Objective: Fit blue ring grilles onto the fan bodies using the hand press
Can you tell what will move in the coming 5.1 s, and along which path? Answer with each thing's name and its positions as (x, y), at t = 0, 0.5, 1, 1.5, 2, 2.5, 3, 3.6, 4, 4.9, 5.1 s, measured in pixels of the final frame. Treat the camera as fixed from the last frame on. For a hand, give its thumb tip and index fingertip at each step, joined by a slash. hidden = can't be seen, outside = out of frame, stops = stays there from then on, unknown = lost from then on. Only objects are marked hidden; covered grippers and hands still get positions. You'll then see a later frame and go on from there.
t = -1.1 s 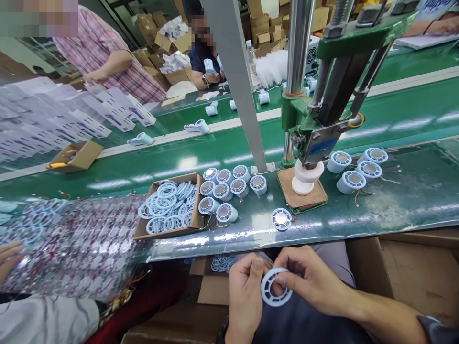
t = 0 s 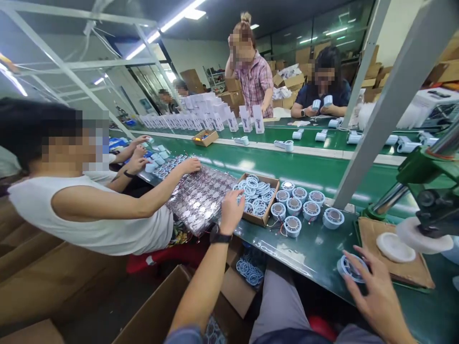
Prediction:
light blue ring grille: hidden (261, 204) (349, 309) (355, 317) (266, 279) hidden hidden hidden hidden hidden hidden
light blue ring grille: hidden hidden hidden hidden hidden hidden (301, 271) (324, 298) (329, 303) (314, 306) (315, 303)
left hand: (243, 195)/(244, 193) (263, 211)/(263, 210) outside/(339, 270) outside/(324, 258) (271, 279)/(270, 265) (252, 197)/(252, 191) (306, 254)/(301, 248) (318, 273)/(321, 267) (340, 307)/(332, 269) (343, 341)/(315, 280) (348, 340)/(318, 280)
right hand: (349, 275)/(346, 257) (351, 274)/(337, 255) (367, 329)/(339, 284) (374, 332)/(344, 286) (378, 302)/(367, 290) (369, 289)/(359, 283) (347, 307)/(345, 273) (349, 320)/(340, 276) (353, 290)/(337, 267) (362, 280)/(353, 258) (356, 283)/(346, 263)

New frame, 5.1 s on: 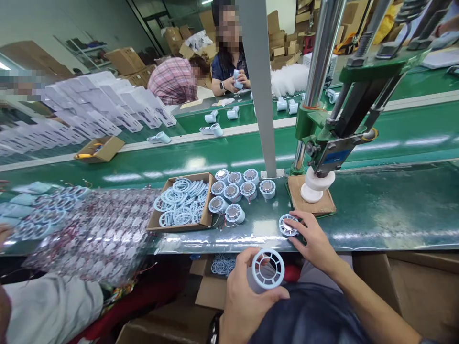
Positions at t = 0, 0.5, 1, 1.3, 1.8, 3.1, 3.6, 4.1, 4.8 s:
light blue ring grille: (268, 269) (275, 240) (281, 234) (281, 234) (278, 232) (316, 178) (318, 184) (341, 181) (394, 174)
light blue fan body with wires: (288, 226) (284, 234) (281, 237) (281, 237) (280, 237) (314, 187) (316, 191) (339, 187) (389, 177)
light blue fan body with wires: (268, 188) (268, 188) (268, 188) (268, 188) (268, 188) (273, 200) (284, 199) stops
press lever with red knob: (426, 21) (426, 21) (426, 21) (426, 21) (426, 21) hidden (438, 11) stops
left hand: (287, 288)/(259, 253) (285, 254)/(269, 232) (283, 241)/(277, 224) (284, 240)/(276, 223) (285, 242)/(275, 224) (273, 207)/(279, 191) (216, 191)/(216, 185) (194, 183)/(190, 180) (268, 255)/(266, 227)
right hand: (292, 233)/(282, 222) (285, 237)/(285, 214) (281, 236)/(293, 215) (283, 236)/(286, 215) (289, 243)/(278, 221) unknown

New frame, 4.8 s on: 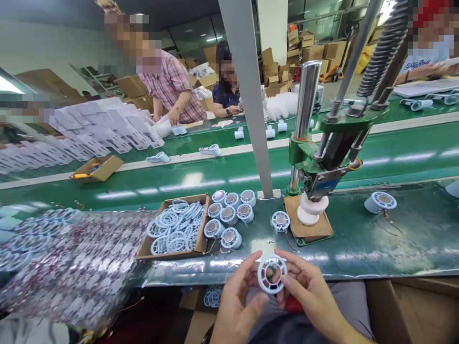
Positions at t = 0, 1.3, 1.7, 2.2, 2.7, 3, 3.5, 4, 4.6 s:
light blue ring grille: (272, 273) (271, 281) (271, 283) (272, 290) (271, 304) (273, 299) (272, 303) (273, 280) (280, 261)
left hand: (265, 289)/(262, 255) (265, 298)/(262, 259) (266, 298)/(264, 258) (269, 308)/(265, 270) (254, 286)/(267, 274) (247, 288)/(261, 267) (255, 280)/(264, 277) (275, 295)/(264, 262) (285, 268)/(282, 250)
right hand: (280, 276)/(270, 253) (284, 279)/(274, 267) (284, 284)/(274, 271) (284, 289)/(275, 272) (279, 320)/(267, 287) (282, 319)/(270, 285) (281, 325)/(265, 297) (278, 293)/(270, 275) (288, 231)/(278, 220)

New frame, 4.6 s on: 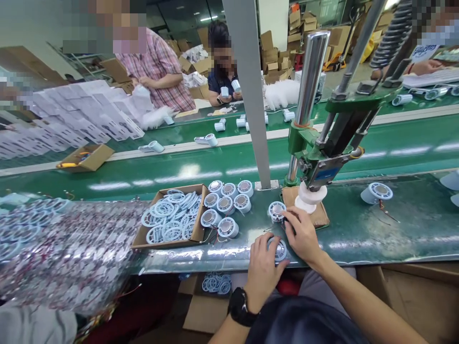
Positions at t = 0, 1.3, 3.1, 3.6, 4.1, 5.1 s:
light blue ring grille: (276, 249) (271, 247) hidden (306, 199) (308, 198) (362, 199)
light blue fan body with wires: (277, 211) (271, 252) hidden (303, 205) (304, 203) (357, 202)
light blue fan body with wires: (228, 227) (228, 227) (228, 227) (228, 227) (258, 226) (275, 239)
left hand: (281, 257)/(278, 239) (270, 257)/(264, 230) unknown
right hand: (284, 221)/(275, 211) (273, 254)/(277, 230) unknown

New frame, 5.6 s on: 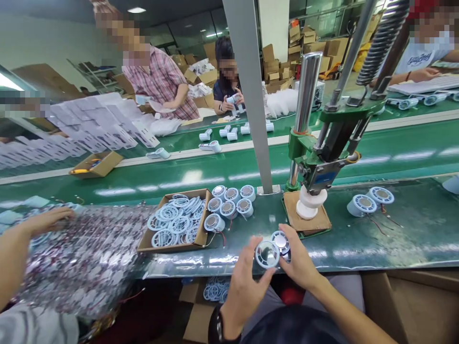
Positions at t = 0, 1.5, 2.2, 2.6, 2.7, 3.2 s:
light blue ring grille: (267, 253) (184, 299) hidden hidden hidden hidden
light blue ring grille: hidden hidden hidden (246, 261) (268, 270) (272, 279)
left hand: (265, 263)/(252, 237) (188, 306)/(172, 289) (181, 208)/(176, 202) (231, 264)/(241, 257) (258, 282)/(272, 275) (281, 306)/(269, 260)
right hand: (279, 251)/(277, 226) (296, 250)/(290, 235) (281, 250)/(276, 232) (291, 271)/(282, 251) (279, 270)/(268, 251) (280, 268)/(274, 237)

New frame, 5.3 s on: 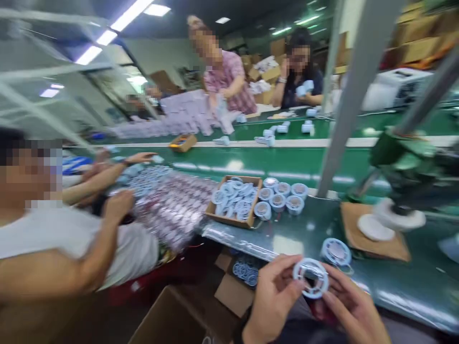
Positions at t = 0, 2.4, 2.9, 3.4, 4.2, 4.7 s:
light blue ring grille: hidden hidden (272, 248) (310, 274) (313, 285) (313, 286)
light blue fan body with wires: (336, 254) hidden hidden (324, 244) stops
left hand: (309, 286)/(308, 262) (229, 189)/(225, 185) (268, 238)/(270, 232) (303, 273)/(301, 257) (318, 308)/(303, 260) (318, 318)/(303, 260)

